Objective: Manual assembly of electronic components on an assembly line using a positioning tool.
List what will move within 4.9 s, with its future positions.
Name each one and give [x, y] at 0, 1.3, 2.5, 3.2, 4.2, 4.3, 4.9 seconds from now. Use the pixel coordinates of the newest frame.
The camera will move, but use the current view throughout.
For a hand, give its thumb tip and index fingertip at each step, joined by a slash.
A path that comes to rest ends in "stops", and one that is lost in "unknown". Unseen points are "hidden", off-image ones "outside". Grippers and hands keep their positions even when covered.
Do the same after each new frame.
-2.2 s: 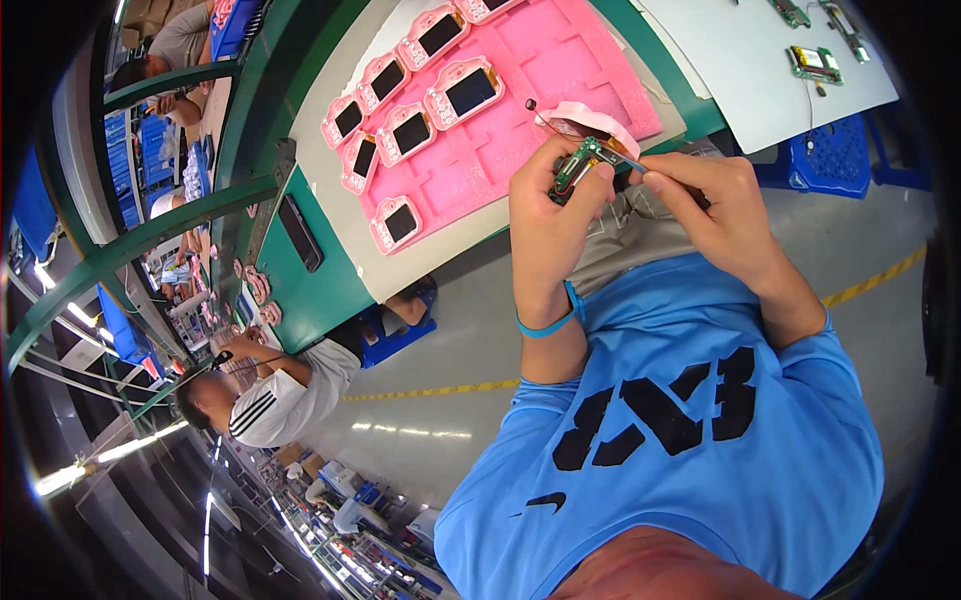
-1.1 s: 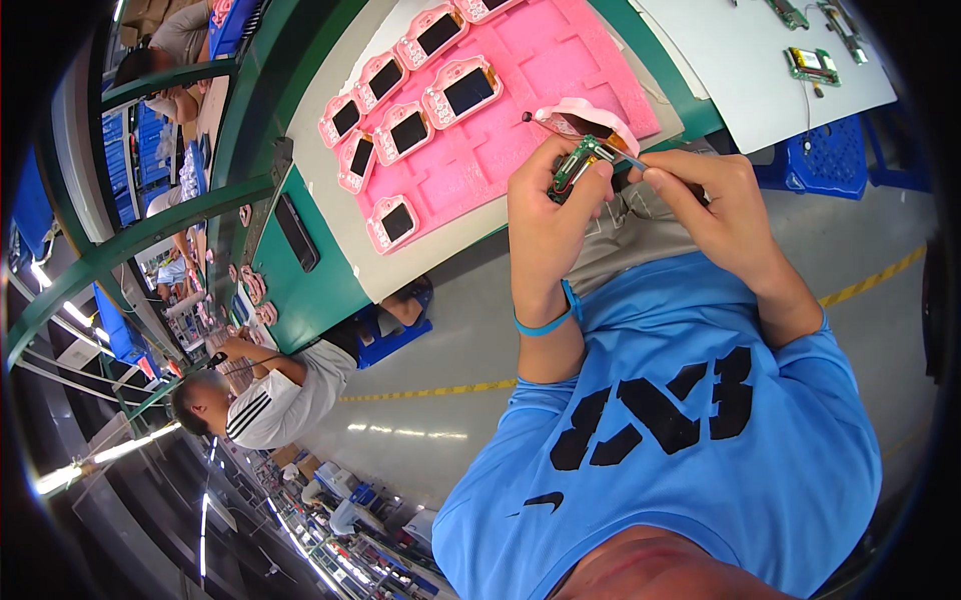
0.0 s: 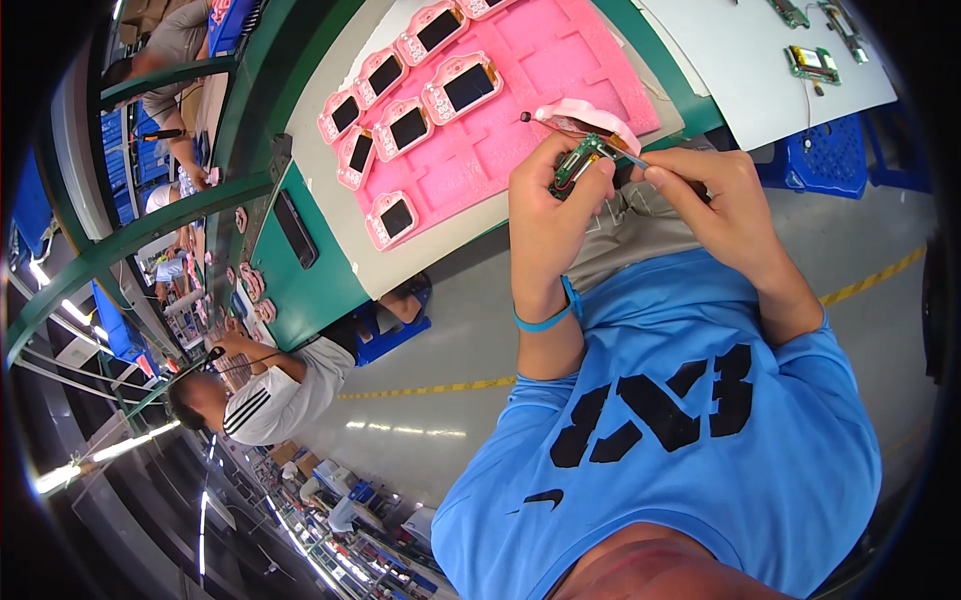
metal tweezers: hidden [626, 141] [635, 148] [632, 146] [632, 153] [632, 152] [713, 99]
green circuit board with battery: [577, 163] [561, 146] [572, 152] [573, 150] [571, 156] [571, 155] [598, 85]
pink toy casing with screen: [587, 124] [586, 106] [590, 114] [594, 113] [590, 116] [590, 116] [599, 98]
left hand: [603, 167]/[599, 156] [594, 147]/[579, 120] [599, 150]/[592, 133] [604, 147]/[593, 133] [603, 151]/[594, 141] [604, 151]/[595, 142] [574, 63]/[570, 44]

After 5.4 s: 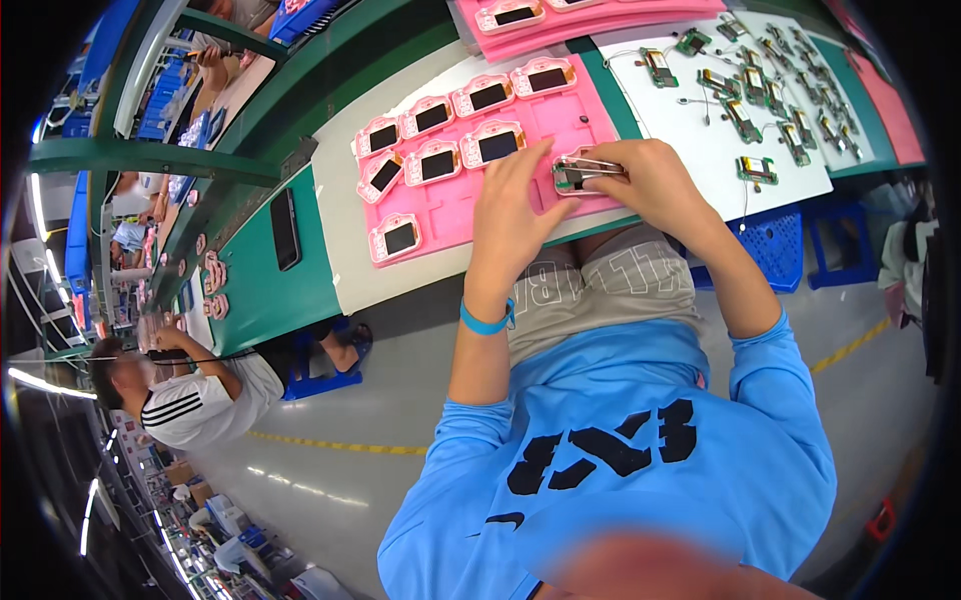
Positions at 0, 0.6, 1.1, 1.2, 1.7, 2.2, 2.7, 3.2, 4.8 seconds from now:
metal tweezers: [598, 167] [605, 178] [616, 176] [619, 164] [615, 188] [615, 185] [621, 187] [626, 182] [608, 181]
green circuit board with battery: [580, 174] [573, 180] [584, 179] [588, 171] [587, 180] [590, 180] [587, 183] [591, 176] [549, 183]
pink toy casing with screen: [581, 177] [575, 177] [570, 179] [567, 181] [586, 177] [589, 177] [586, 176] [584, 175] [549, 183]
left hand: [569, 199]/[548, 147] [585, 212]/[559, 154] [587, 207]/[557, 146] [586, 208]/[556, 145] [585, 212]/[561, 148] [584, 212]/[560, 147] [581, 204]/[556, 149] [584, 207]/[558, 150] [588, 211]/[550, 150]
right hand: [602, 190]/[590, 167] [613, 189]/[605, 174] [621, 187]/[598, 166] [626, 180]/[603, 161] [630, 190]/[601, 174] [632, 187]/[604, 169] [637, 186]/[597, 164] [636, 185]/[604, 158] [615, 198]/[581, 151]

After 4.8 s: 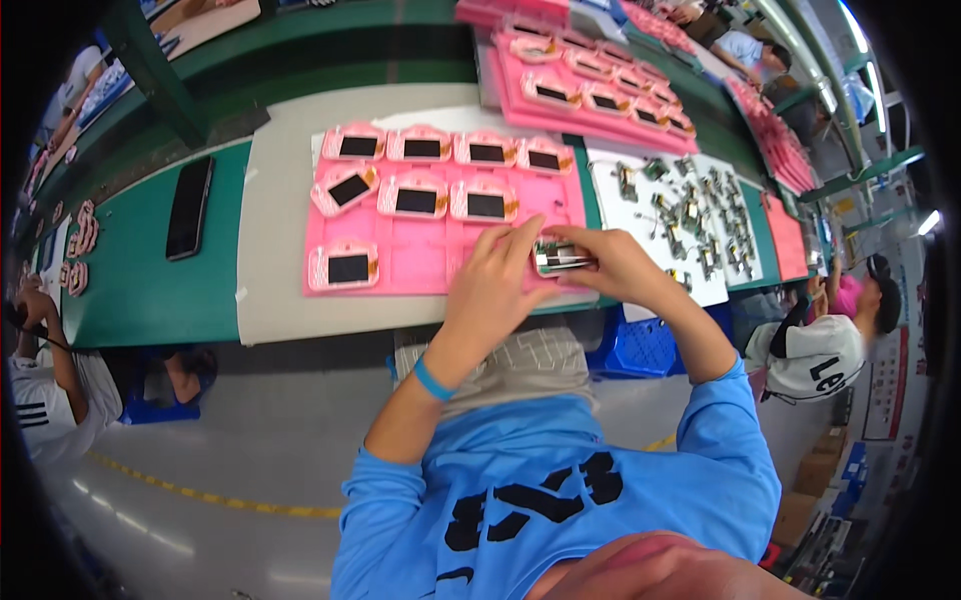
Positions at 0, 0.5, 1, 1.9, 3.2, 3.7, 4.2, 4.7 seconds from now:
metal tweezers: [571, 264] [404, 49] [478, 20] [685, 279] [565, 283] [578, 286] [591, 289] [576, 326]
green circuit board with battery: [557, 255] [389, 48] [439, 62] stops
pink toy casing with screen: [557, 255] [391, 52] [438, 64] stops
green circuit board with battery: [679, 280] hidden hidden [675, 280] [554, 283] [570, 252] [564, 251] [555, 253]
pink toy casing with screen: [483, 202] [483, 202] [483, 202] [483, 202] [550, 277] [578, 276] [581, 279] [569, 273]
right hand: [571, 280]/[554, 232] [402, 70]/[399, 50] [471, 40]/[480, 14] [670, 290]/[678, 282] [560, 303]/[564, 273] [553, 309]/[564, 259] [562, 307]/[565, 263] [574, 318]/[567, 333]

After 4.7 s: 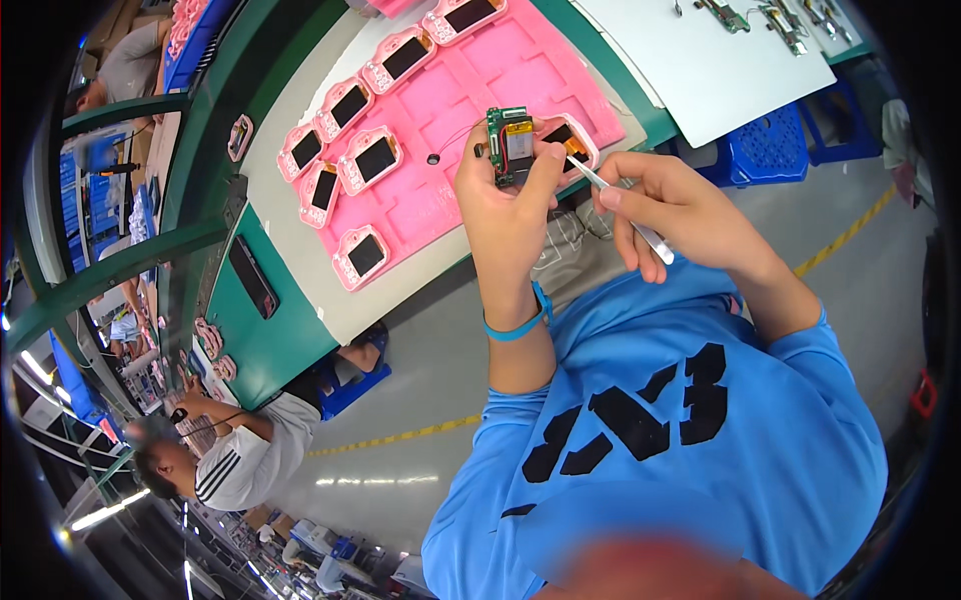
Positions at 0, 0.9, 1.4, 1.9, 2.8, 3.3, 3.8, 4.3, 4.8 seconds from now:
metal tweezers: [616, 202] [615, 186] [602, 172] [605, 177] [601, 177] [605, 178] [622, 151] [604, 111] [603, 110]
green circuit board with battery: [510, 144] [515, 153] [517, 172] [548, 150] [557, 175] [558, 173] [570, 131] [583, 133] [556, 117]
pink toy casing with screen: [560, 147] [556, 165] [558, 159] [603, 148] [589, 153] [586, 155] [614, 125] [586, 150] [552, 114]
left hand: [555, 150]/[531, 123] [566, 145]/[545, 120] [552, 169]/[533, 153] [567, 155]/[529, 126] [562, 184]/[557, 159] [568, 182]/[565, 160] [581, 118]/[581, 115] [545, 103]/[547, 94] [587, 144]/[544, 70]
right hand: [607, 193]/[608, 215] [609, 197]/[616, 217] [612, 183]/[606, 206] [614, 191]/[610, 211] [616, 192]/[598, 199] [617, 197]/[603, 189] [628, 177]/[609, 175] [605, 127]/[573, 98] [610, 117]/[590, 87]

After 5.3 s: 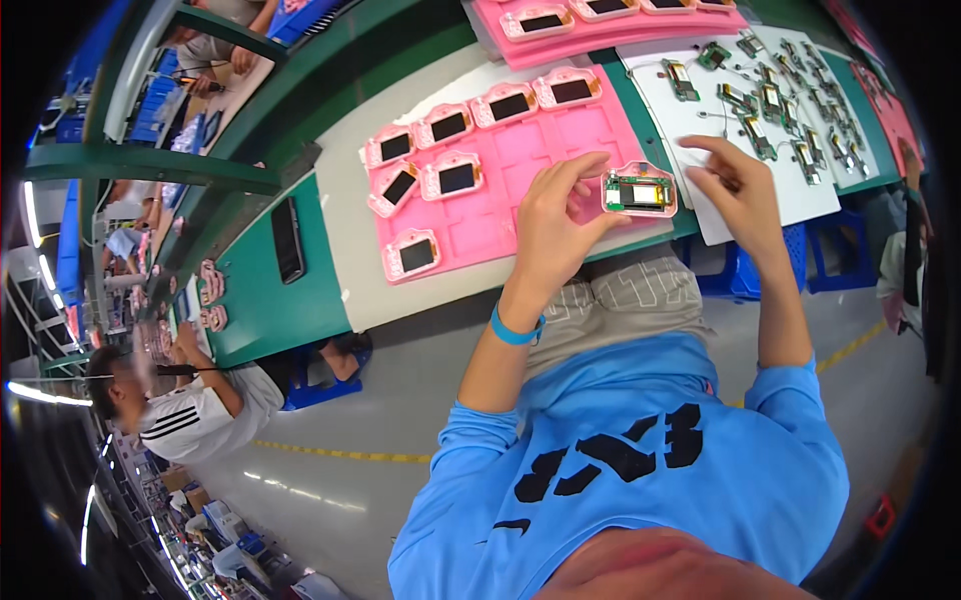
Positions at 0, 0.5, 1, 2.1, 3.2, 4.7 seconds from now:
metal tweezers: [669, 198] [685, 197] [729, 92] [692, 91] [627, 296] [704, 123]
green circuit board with battery: [638, 193] [438, 27] [501, 28] stops
pink toy casing with screen: [638, 189] [437, 30] [499, 30] stops
green circuit board with battery: [679, 79] [679, 79] [679, 79] [691, 109] [588, 301] [565, 296]
green circuit board: [712, 55] [712, 55] [712, 55] [702, 129] hidden [689, 148]
left hand: [618, 222]/[596, 156] [396, 58]/[385, 42] [466, 157]/[470, 132] [591, 239]/[596, 229] [600, 290]/[599, 285] [579, 298]/[589, 304]
right hand: [684, 198]/[678, 161] [691, 209]/[687, 183] [717, 101]/[710, 78] [693, 126]/[685, 98] [631, 309]/[633, 313] [689, 136]/[682, 124]

